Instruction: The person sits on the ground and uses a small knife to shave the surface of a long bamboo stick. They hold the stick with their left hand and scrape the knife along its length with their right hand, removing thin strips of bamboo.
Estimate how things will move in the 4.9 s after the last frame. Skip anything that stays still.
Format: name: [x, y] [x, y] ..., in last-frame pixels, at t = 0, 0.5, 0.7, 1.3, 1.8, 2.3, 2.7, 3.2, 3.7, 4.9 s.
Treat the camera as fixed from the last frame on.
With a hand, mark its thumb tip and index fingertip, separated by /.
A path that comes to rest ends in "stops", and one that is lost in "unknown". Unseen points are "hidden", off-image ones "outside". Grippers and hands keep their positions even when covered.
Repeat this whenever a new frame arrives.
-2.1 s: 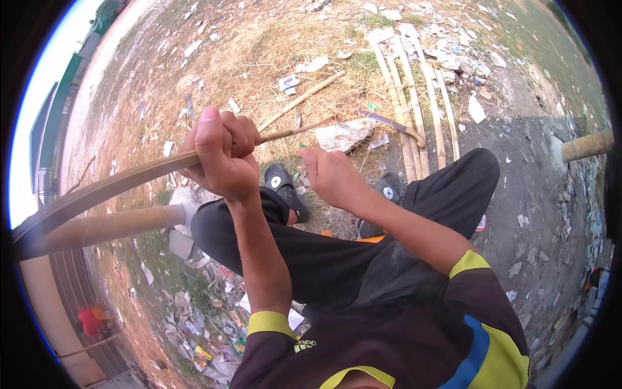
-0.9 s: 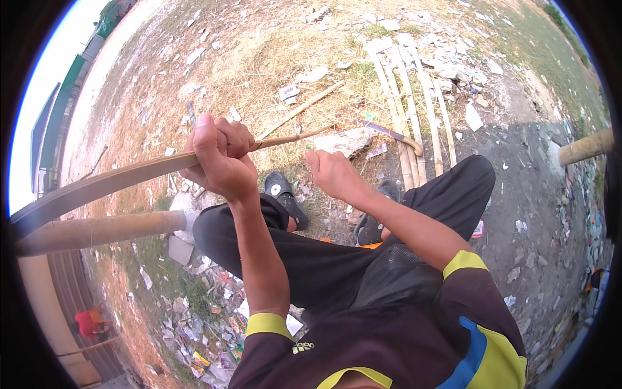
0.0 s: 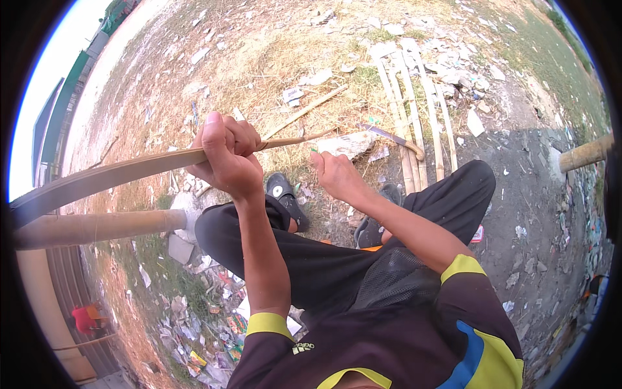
long split bamboo stick: [182, 159] [182, 161] [184, 161] [187, 162] [189, 160] [179, 158] [184, 160] [183, 157] [163, 170] [177, 166]
small green-handled knife: [313, 149] [310, 152] [323, 161] [290, 154] [293, 151] [307, 156] [305, 148] [308, 148] hidden [292, 158]
left hand: [209, 115]/[221, 156] [205, 117]/[217, 158] [206, 114]/[219, 156] [211, 116]/[225, 158] [216, 118]/[227, 160] [205, 116]/[220, 154] [209, 113]/[224, 150] [205, 115]/[223, 152] [177, 124]/[199, 161] [213, 124]/[224, 161]
right hand: [312, 154]/[322, 164] [313, 151]/[321, 162] [326, 163]/[334, 176] [294, 161]/[303, 179] [301, 161]/[305, 172] [307, 162]/[313, 173] [307, 153]/[311, 161] [307, 155]/[314, 170] [353, 174]/[362, 178] [300, 169]/[304, 169]

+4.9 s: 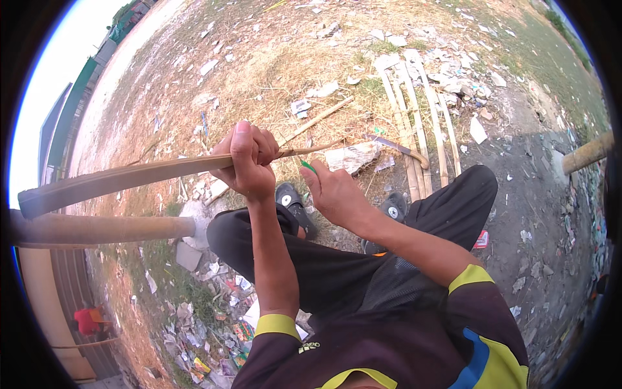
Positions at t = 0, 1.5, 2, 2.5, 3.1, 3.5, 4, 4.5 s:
long split bamboo stick: [199, 164] [200, 163] [189, 168] [188, 169] [188, 171] [187, 167] [191, 167] [192, 169]
small green-handled knife: [304, 163] [319, 156] [374, 160] [291, 159] [306, 157] [326, 155] [345, 155] [345, 148]
left hand: [235, 127]/[243, 161] [227, 125]/[240, 159] [206, 129]/[223, 165] [194, 130]/[226, 156] [191, 132]/[226, 156] [189, 129]/[220, 161] stops
right hand: [312, 173]/[315, 174] [321, 162]/[328, 169] [370, 162]/[378, 168] [302, 167]/[306, 173] [313, 164]/[316, 172] [329, 163]/[335, 169] [347, 163]/[354, 170] [346, 154]/[351, 156]

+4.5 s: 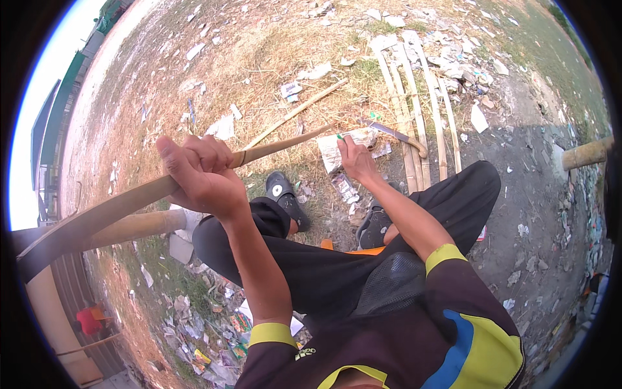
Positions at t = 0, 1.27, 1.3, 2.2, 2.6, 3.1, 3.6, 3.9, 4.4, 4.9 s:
long split bamboo stick: [161, 188] [168, 169] [163, 182] [169, 191] [161, 186] [172, 175] [196, 248] [221, 257] [225, 226] [214, 249]
small green-handled knife: [339, 136] hidden hidden [284, 162] [303, 155] [300, 150] [314, 172] [328, 171] [335, 165] [315, 178]
left hand: [158, 144]/[193, 178] [167, 144]/[195, 176] [171, 146]/[198, 178] [172, 145]/[207, 180] [174, 140]/[210, 176] [202, 129]/[244, 157] [202, 189]/[253, 213] [223, 193]/[272, 218] [229, 159]/[279, 197] [209, 198]/[256, 224]
right hand: [340, 143]/[345, 145] [367, 152]/[372, 155] [381, 156]/[385, 159] [290, 181]/[300, 175] [304, 166]/[313, 164] [305, 163]/[308, 161] [321, 184]/[322, 181] [335, 183]/[337, 179] [337, 180]/[340, 178] [321, 191]/[324, 190]

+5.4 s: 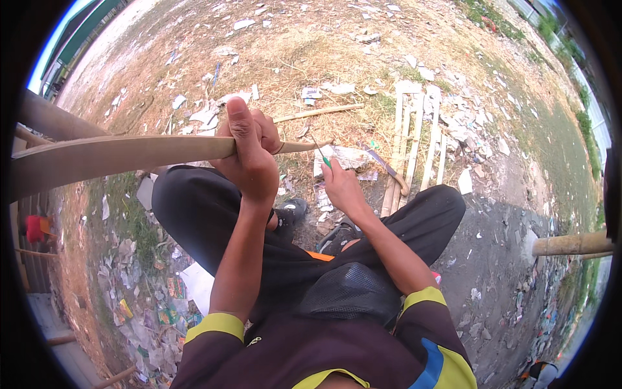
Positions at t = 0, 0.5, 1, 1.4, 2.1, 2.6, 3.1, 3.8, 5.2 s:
long split bamboo stick: [204, 148] [185, 161] [175, 165] [170, 161] [177, 163] [171, 154] [183, 159] [193, 162] [191, 146]
small green-handled knife: [325, 159] [309, 160] [294, 162] [303, 157] [320, 144] [341, 168] [279, 157] [295, 164] [314, 156]
left hand: [231, 104]/[249, 149] [196, 121]/[221, 157] [178, 125]/[206, 159] [174, 122]/[200, 154] [184, 122]/[209, 154] [185, 111]/[209, 145] [214, 121]/[224, 158] [229, 124]/[231, 162] [223, 109]/[229, 150]
right hand: [325, 166]/[331, 168] [305, 168]/[309, 168] [293, 171]/[299, 172] [302, 166]/[307, 167] [321, 151]/[329, 152] [336, 173]/[343, 172] [282, 172]/[291, 167] [298, 175]/[305, 173] [316, 165]/[323, 165]

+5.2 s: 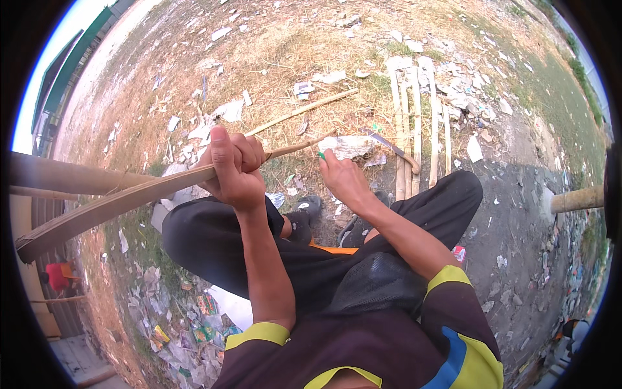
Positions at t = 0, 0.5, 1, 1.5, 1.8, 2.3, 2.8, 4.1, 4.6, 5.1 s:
long split bamboo stick: [190, 178] [187, 176] [198, 191] [198, 189] [196, 180] [195, 172] [184, 173] [195, 185] [195, 183] [191, 174]
small green-handled knife: [320, 154] [309, 159] [293, 168] [315, 167] [313, 162] [323, 156] [316, 153] [318, 163] [321, 152] [317, 151]
left hand: [213, 133]/[229, 172] [205, 131]/[225, 169] [235, 150]/[240, 185] [251, 155]/[245, 183] [239, 149]/[236, 179] [237, 140]/[230, 171] [224, 137]/[221, 173] [240, 150]/[233, 182] [240, 144]/[233, 177] [227, 141]/[223, 173]
right hand: [323, 162]/[331, 160] [371, 170]/[375, 168] [299, 179]/[306, 180] [315, 174]/[324, 174] [314, 170]/[323, 171] [319, 167]/[328, 167] [320, 161]/[327, 160] [323, 171]/[330, 170] [323, 158]/[332, 158] [326, 159]/[334, 159]

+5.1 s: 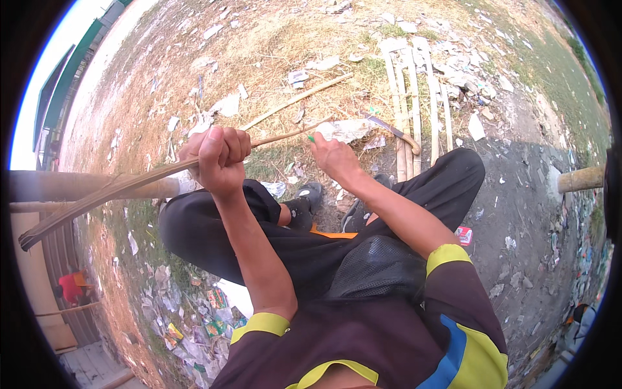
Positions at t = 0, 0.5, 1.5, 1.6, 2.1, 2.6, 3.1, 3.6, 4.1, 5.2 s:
long split bamboo stick: [179, 166] [176, 163] [184, 173] [184, 174] [168, 168] [185, 172] [197, 180] [178, 179] stops
small green-handled knife: [310, 137] [309, 138] [319, 125] [317, 131] [392, 128] [344, 130] [320, 131] [349, 127] hidden [288, 154]
left hand: [209, 132]/[209, 163] [209, 130]/[208, 161] [212, 134]/[216, 167] [213, 137]/[216, 168] [181, 124]/[198, 159] [214, 133]/[217, 167] [230, 151]/[229, 176] [197, 143]/[211, 172] [167, 142]/[206, 167] [188, 135]/[216, 161]
right hand: [319, 144]/[327, 144] [312, 144]/[321, 144] [326, 130]/[330, 138] [321, 135]/[327, 142] [363, 118]/[371, 117] [345, 136]/[353, 138] [325, 131]/[333, 141] [348, 129]/[357, 134] [291, 151]/[299, 162] [291, 160]/[300, 164]

